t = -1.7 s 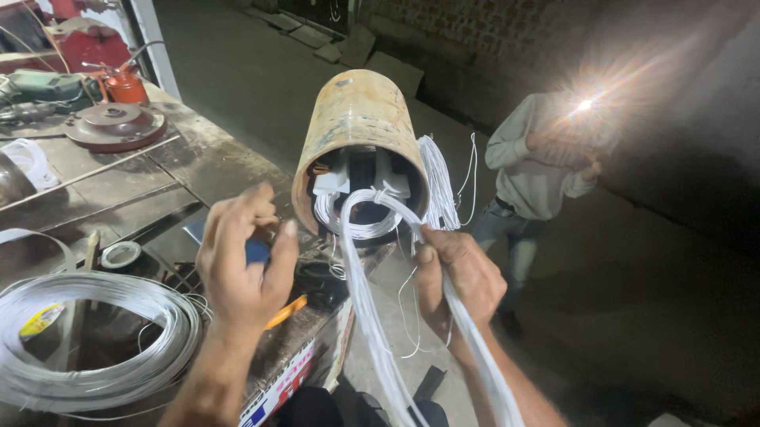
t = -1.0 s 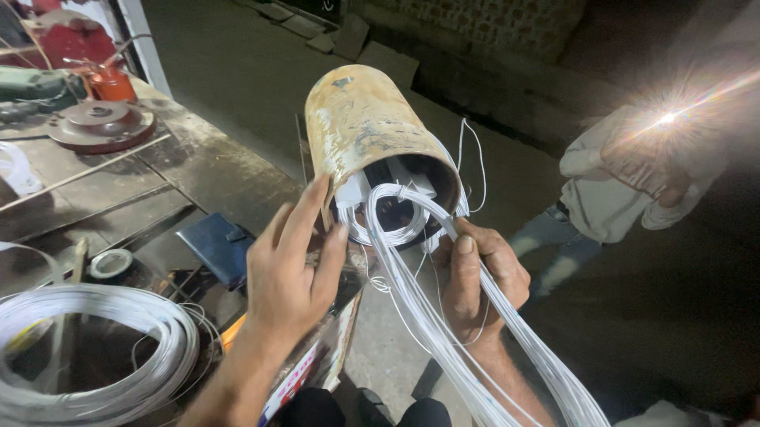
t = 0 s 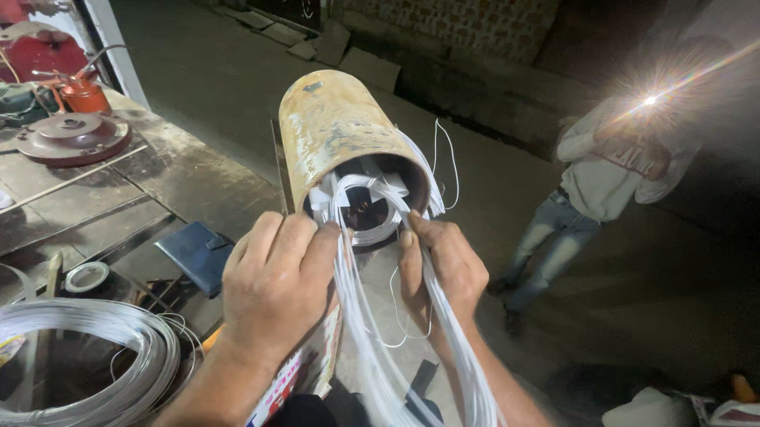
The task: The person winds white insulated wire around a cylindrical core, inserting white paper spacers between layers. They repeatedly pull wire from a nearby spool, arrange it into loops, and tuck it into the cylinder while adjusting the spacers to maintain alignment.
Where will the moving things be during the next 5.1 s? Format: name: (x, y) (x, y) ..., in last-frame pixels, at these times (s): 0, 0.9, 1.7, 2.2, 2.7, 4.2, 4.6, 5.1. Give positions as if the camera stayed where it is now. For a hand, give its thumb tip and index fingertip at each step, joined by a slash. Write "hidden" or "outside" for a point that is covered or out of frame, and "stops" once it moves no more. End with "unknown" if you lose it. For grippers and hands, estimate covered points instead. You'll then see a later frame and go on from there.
long white wire coil: (398, 297) (402, 296) (397, 301) (383, 300) (382, 296) (387, 293) (385, 290) (374, 277)
left hand: (339, 245)/(333, 228) (341, 197)/(328, 191) (345, 232)/(336, 223) (340, 203)/(327, 205) (333, 210)/(324, 212) (341, 214)/(309, 226) (315, 209)/(295, 225) (313, 213)/(301, 208)
right hand: (412, 231)/(415, 221) (418, 245)/(422, 238) (406, 217)/(414, 229) (396, 211)/(410, 215) (388, 213)/(405, 208) (400, 215)/(407, 201) (399, 221)/(414, 213) (412, 227)/(413, 212)

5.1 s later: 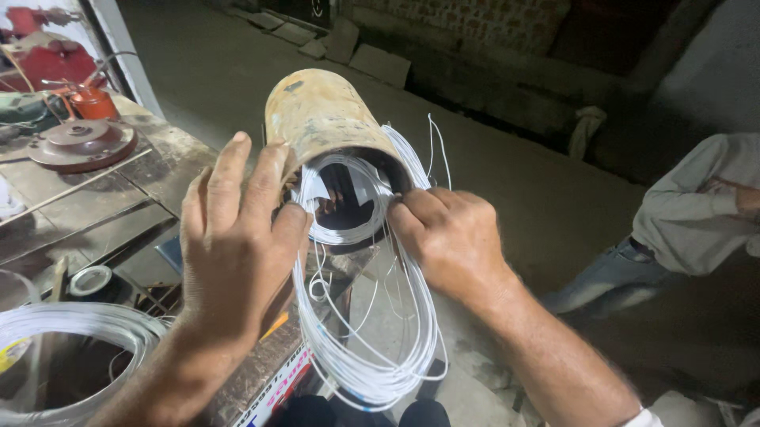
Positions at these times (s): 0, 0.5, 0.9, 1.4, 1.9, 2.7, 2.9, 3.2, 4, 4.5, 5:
long white wire coil: (362, 282) (367, 287) (352, 254) (352, 268) (357, 226) (346, 230) (350, 238) (379, 272) (354, 280) (372, 261) (354, 262)
left hand: (300, 218)/(288, 213) (292, 234)/(284, 231) (283, 206)/(274, 200) (314, 239)/(290, 214) (295, 213)/(283, 204) (290, 217)/(284, 188) (288, 223)/(290, 197) (316, 220)/(313, 213) (320, 237)/(311, 214) (319, 243)/(309, 219) (283, 251)/(294, 207)
right hand: (402, 231)/(402, 216) (402, 233)/(403, 221) (390, 213)/(390, 199) (384, 240)/(388, 217) (376, 204)/(388, 200) (364, 203)/(390, 186) (377, 225)/(378, 213) (375, 245)/(390, 226) (370, 242)/(377, 217) (391, 230)/(392, 213) (386, 223)/(380, 197)

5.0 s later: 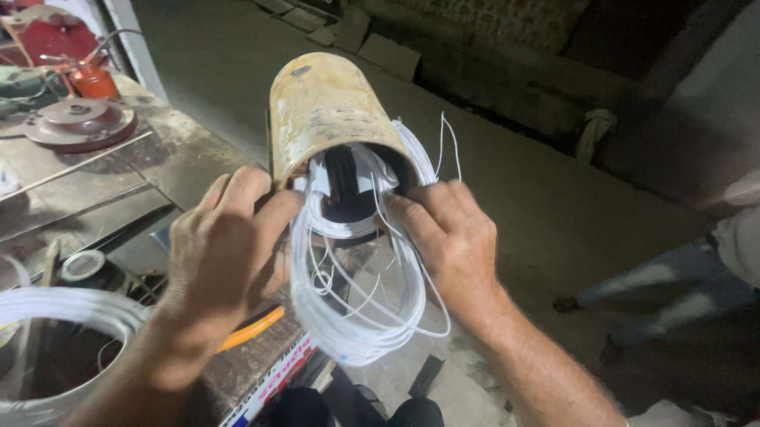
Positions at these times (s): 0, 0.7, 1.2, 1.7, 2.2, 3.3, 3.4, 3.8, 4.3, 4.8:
long white wire coil: (357, 261) (365, 261) (360, 243) (370, 242) (359, 230) (348, 228) (349, 234) (351, 204) (361, 221) (361, 229)
left hand: (283, 245)/(296, 200) (306, 229)/(302, 205) (302, 206)/(294, 176) (307, 221)/(307, 212) (312, 243)/(319, 211) (309, 278)/(317, 225) (316, 282)/(316, 238) (315, 225)/(308, 217) (346, 253)/(330, 217) (357, 261)/(336, 224)
right hand: (392, 222)/(388, 194) (394, 205)/(400, 168) (393, 221)/(390, 185) (403, 209)/(404, 183) (383, 218)/(384, 177) (389, 217)/(379, 179) (395, 225)/(370, 188) (380, 176)/(388, 135) (406, 234)/(386, 190) (382, 251)/(376, 210)

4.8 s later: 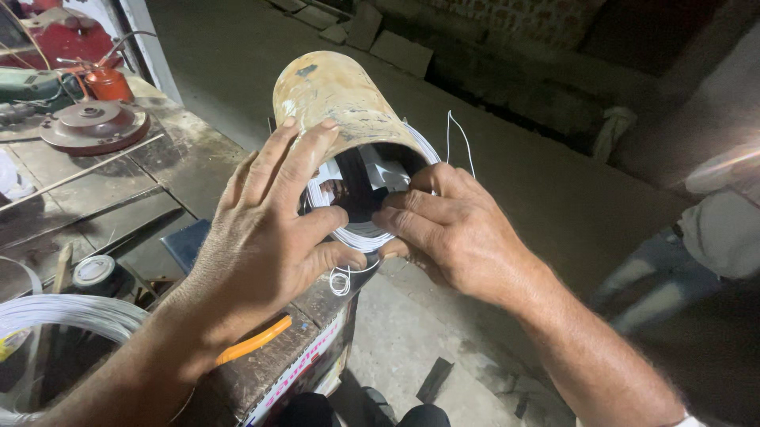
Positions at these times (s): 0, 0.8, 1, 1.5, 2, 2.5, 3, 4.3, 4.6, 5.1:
long white wire coil: (362, 235) (344, 215) (343, 213) (342, 220) (346, 214) (346, 221) (347, 220) (349, 216) (346, 221) (359, 216)
left hand: (358, 269)/(337, 230) (318, 161)/(335, 98) (313, 167)/(342, 104) (316, 174)/(347, 108) (341, 233)/(339, 174) (371, 252)/(340, 168) (370, 238)/(336, 189) (343, 236)/(332, 201) (343, 231)/(328, 212) (319, 193)/(278, 127)
right hand: (384, 258)/(378, 216) (364, 233)/(369, 213) (363, 225)/(370, 207) (361, 233)/(371, 217) (365, 222)/(368, 202) (375, 229)/(378, 210) (369, 227)/(376, 203) (370, 230)/(374, 202) (364, 228)/(369, 208) (429, 174)/(436, 153)

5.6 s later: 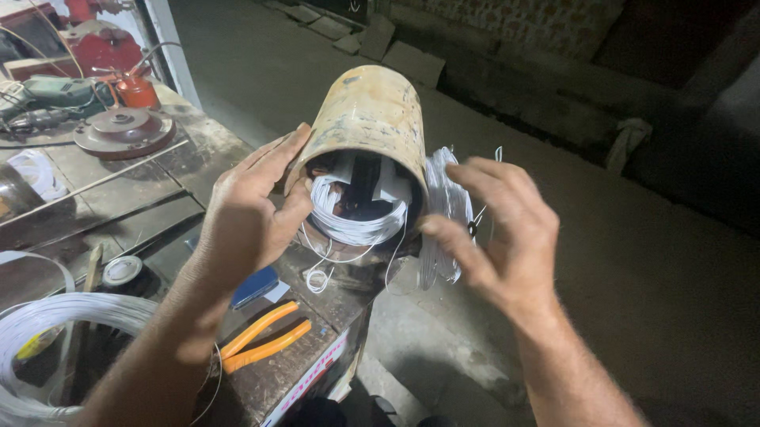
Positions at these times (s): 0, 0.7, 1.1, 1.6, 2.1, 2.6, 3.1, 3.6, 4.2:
rusty cylindrical motor stator: (362, 149) (380, 142) stops
long white wire coil: (357, 225) (357, 225) (357, 225) (366, 198) (361, 211) (353, 230) (369, 236) (386, 221) (368, 218)
left hand: (306, 181)/(301, 127) (252, 165)/(232, 135) (333, 243)/(327, 243) (375, 257)/(364, 247) (366, 181)/(335, 88) (338, 188)/(334, 102) (341, 185)/(332, 107) (380, 200)/(368, 153) (376, 235)/(359, 211)
right hand: (427, 216)/(454, 170) (488, 136)/(499, 119) (512, 202)/(521, 193) (383, 240)/(388, 199) (360, 240)/(373, 222) (374, 271)/(370, 244) (407, 251)/(391, 221) (409, 245)/(407, 219) (395, 241)/(401, 221)

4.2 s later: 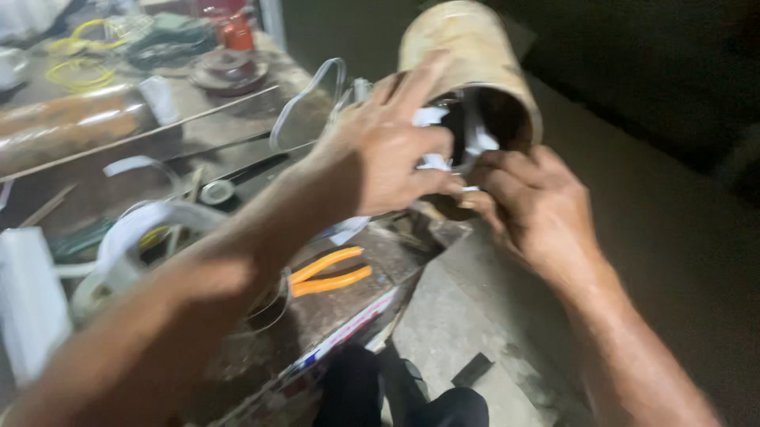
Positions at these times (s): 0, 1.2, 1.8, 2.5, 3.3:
long white wire coil: (451, 172) (440, 172) (447, 177) (433, 166) (431, 165)
left hand: (456, 190)/(443, 164) (452, 193)/(443, 150) (446, 179)/(460, 65) (436, 176)/(421, 56) (433, 193)/(431, 151)
right hand: (474, 199)/(484, 181) (478, 192)/(484, 169) (481, 187)/(544, 109) (482, 164)/(552, 108) (456, 188)/(467, 183)

